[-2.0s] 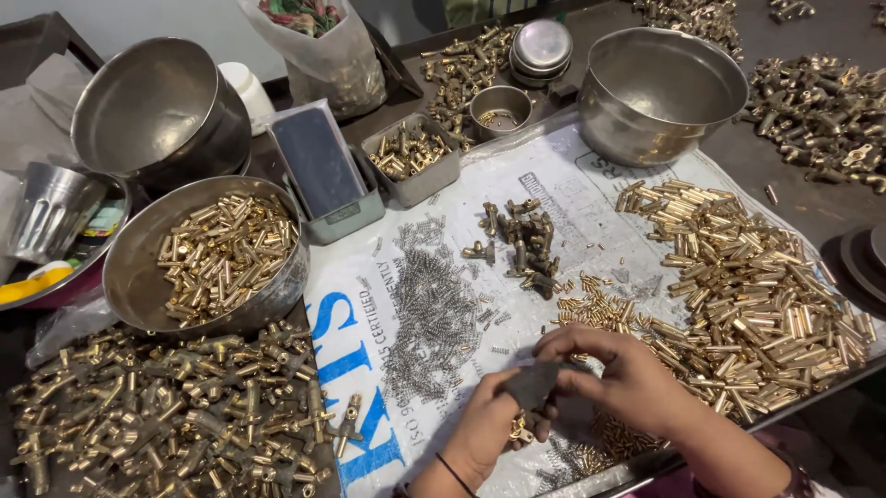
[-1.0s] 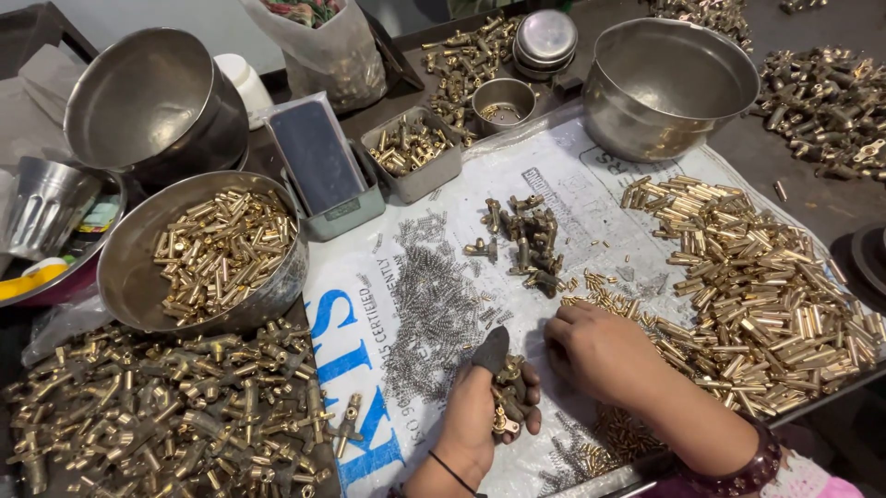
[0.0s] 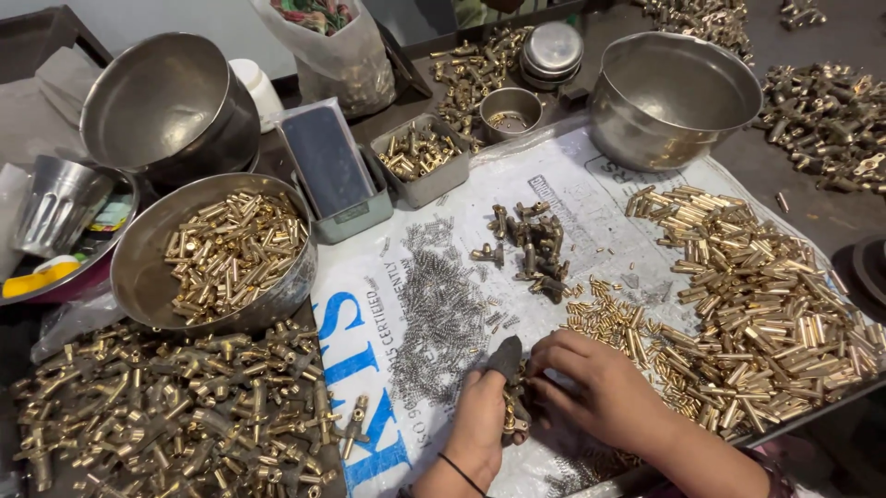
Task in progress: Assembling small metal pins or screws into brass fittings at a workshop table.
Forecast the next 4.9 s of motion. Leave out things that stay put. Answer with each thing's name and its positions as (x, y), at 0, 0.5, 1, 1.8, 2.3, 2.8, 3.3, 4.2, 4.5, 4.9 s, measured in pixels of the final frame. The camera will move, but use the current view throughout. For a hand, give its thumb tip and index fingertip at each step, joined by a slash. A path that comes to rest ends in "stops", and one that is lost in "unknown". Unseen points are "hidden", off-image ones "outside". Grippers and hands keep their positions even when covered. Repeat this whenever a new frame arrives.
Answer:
bunch of brass fittings: (515, 404) (517, 419) (532, 436) (524, 430) (527, 402) (525, 413) (538, 392) (527, 422) (522, 409) (520, 403)
flanged brass fitting: (550, 288) (550, 288) (547, 286) (521, 364) (531, 372) (525, 370) (539, 382) (541, 389) (526, 381) (522, 373)
left hand: (503, 359)/(521, 373) (512, 366)/(523, 379) (543, 393)/(566, 399) (536, 386)/(547, 372) (543, 393)/(550, 378) (538, 390)/(550, 368) (548, 404)/(552, 375) (537, 369)/(560, 376) (514, 348)/(539, 380) (504, 347)/(537, 370)
right hand: (540, 390)/(541, 372) (542, 393)/(545, 377) (564, 294)/(568, 279) (538, 302)/(538, 287) (562, 369)/(556, 358) (668, 342)/(662, 321) (568, 360)/(553, 346) (573, 355)/(558, 326) (574, 362)/(556, 341) (563, 369)/(559, 350)

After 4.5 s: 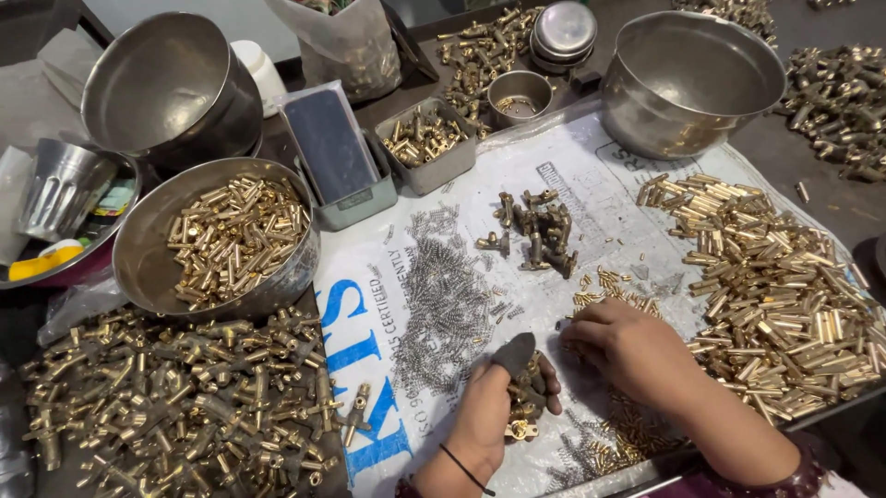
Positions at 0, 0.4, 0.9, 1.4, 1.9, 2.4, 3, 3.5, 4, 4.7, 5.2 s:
bunch of brass fittings: (526, 401) (524, 395) (526, 407) (492, 400) hidden hidden hidden hidden hidden hidden hidden
bunch of brass fittings: hidden hidden hidden hidden hidden (572, 251) (520, 307) (509, 305) (498, 325) (523, 334) (539, 342)
left hand: (519, 340)/(544, 372) (509, 338)/(542, 362) (519, 360)/(531, 360) (495, 361)/(509, 348) (263, 395)/(222, 362) (582, 353)/(586, 335) (524, 350)/(520, 303) (509, 325)/(516, 300) (524, 321)/(515, 302) (536, 355)/(545, 322) (554, 356)/(566, 347)
right hand: (581, 355)/(562, 333) (569, 362)/(565, 342) (563, 387)/(558, 369) (573, 390)/(573, 374) (569, 360)/(563, 338) (572, 278)/(572, 243) (550, 315)/(538, 295) (549, 290)/(542, 279) (520, 346)/(484, 300) (574, 341)/(571, 325) (585, 339)/(576, 328)

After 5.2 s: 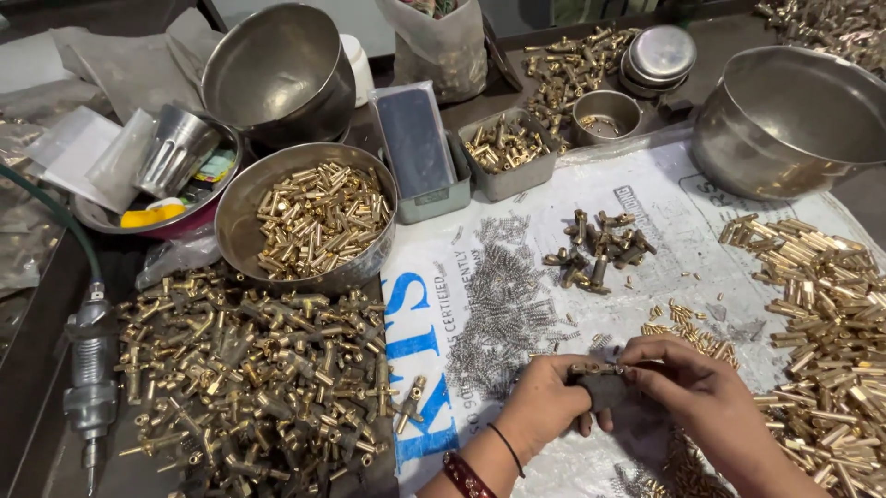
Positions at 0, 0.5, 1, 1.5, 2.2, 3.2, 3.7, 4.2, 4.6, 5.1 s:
bunch of brass fittings: (592, 369) (588, 369) (595, 379) (588, 381) (580, 369) (592, 377) (594, 376) (595, 389) (593, 394) (586, 398)
brass sleeve: hidden hidden hidden hidden hidden hidden (676, 319) (608, 377) (603, 384) (595, 387)
left hand: (608, 387)/(621, 380) (605, 392)/(611, 379) (604, 392)/(631, 382) (605, 402)/(631, 378) (595, 402)/(599, 381) (609, 396)/(617, 385) (612, 394)/(615, 374) (603, 411)/(611, 386) (591, 421)/(610, 397) (596, 424)/(605, 409)
right hand: (643, 376)/(633, 362) (641, 378)/(629, 374) (652, 386)/(636, 371) (654, 399)/(646, 394) (654, 379)/(650, 369) (806, 277)/(808, 265) (676, 332)/(669, 325) (632, 372)/(614, 360) (615, 381)/(612, 380) (607, 386)/(600, 388)

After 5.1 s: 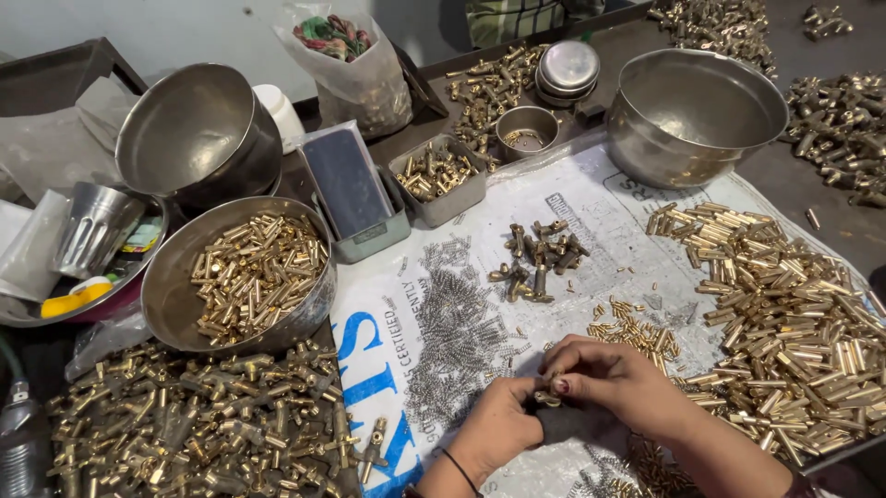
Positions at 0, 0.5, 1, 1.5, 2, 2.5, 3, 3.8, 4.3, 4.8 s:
bunch of brass fittings: (547, 398) (544, 402) (534, 389) (527, 400) (538, 415) (538, 387) (554, 395) (538, 383) stops
flanged brass fitting: (540, 284) (540, 284) (540, 284) (540, 284) (541, 281) (538, 385) (558, 390) (538, 375) stops
left hand: (560, 423)/(566, 406) (543, 375)/(562, 407) (533, 363)/(550, 381) (509, 355)/(534, 382) (546, 378)/(537, 419) (567, 399)/(567, 387) (563, 415)/(555, 392) (551, 400)/(556, 385) (551, 397)/(562, 373) (557, 392)/(565, 380)
right hand: (561, 385)/(555, 388) (601, 283)/(588, 270) (574, 289)/(577, 277) (547, 385)/(542, 371) (557, 300)/(545, 266) (544, 322)/(533, 301) (534, 336)/(530, 328) (541, 343)/(530, 327) (645, 331)/(636, 306) (686, 319)/(688, 305)

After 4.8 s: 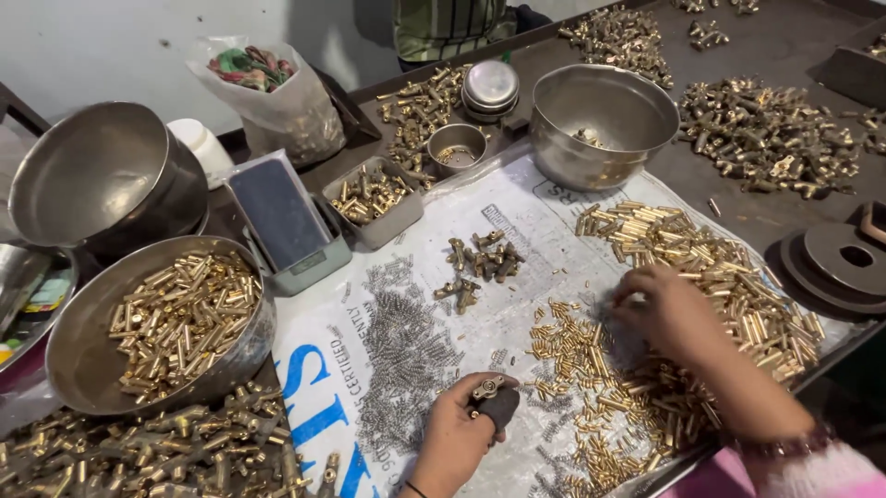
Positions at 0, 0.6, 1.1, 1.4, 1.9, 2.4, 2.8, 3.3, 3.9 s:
bunch of brass fittings: (487, 391) (479, 389) (493, 394) (490, 426) (485, 426) (479, 413) (480, 411) (478, 414) (480, 425)
flanged brass fitting: hidden (460, 297) (460, 297) (460, 297) (460, 297) (460, 297) (460, 297) (460, 297) (484, 342)
left hand: (509, 400)/(515, 387) (491, 411)/(504, 385) (499, 420)/(510, 398) (497, 393)/(514, 396) (492, 394)/(509, 411) (463, 375)/(483, 387) (467, 373)/(487, 389) (468, 364)/(495, 393) (482, 395)/(490, 351)
right hand: (617, 312)/(617, 299) (526, 393)/(511, 364) (509, 371)/(502, 366) (513, 403)/(494, 379) (478, 327)/(476, 316) (499, 399)/(496, 385) (494, 396)/(495, 384) (494, 399)/(499, 387) (503, 312)/(492, 298)

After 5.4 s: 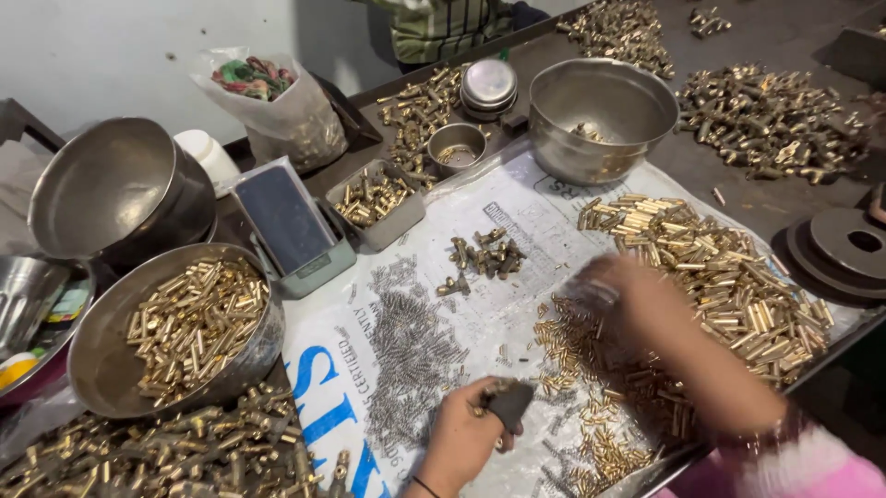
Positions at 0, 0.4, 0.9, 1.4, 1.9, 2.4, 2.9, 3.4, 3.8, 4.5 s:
bunch of brass fittings: (487, 401) (495, 396) (492, 406) (487, 428) (481, 410) (478, 415) (480, 414) (473, 415) (468, 390) (491, 394)
left hand: (512, 406)/(524, 395) (506, 409)/(523, 391) (516, 417)/(519, 398) (491, 376)/(507, 399) (465, 360)/(498, 392) (467, 376)/(489, 382) (471, 371)/(493, 383) (475, 383)/(481, 333) (479, 389)/(486, 347) (511, 409)/(508, 383)
right hand: (588, 303)/(573, 280) (574, 315)/(568, 298) (517, 382)/(511, 370) (561, 293)/(551, 284) (551, 309)/(546, 299) (495, 391)/(497, 380) (504, 386)/(501, 376) (513, 300)/(504, 290) (515, 365)/(507, 348) (515, 383)/(516, 370)

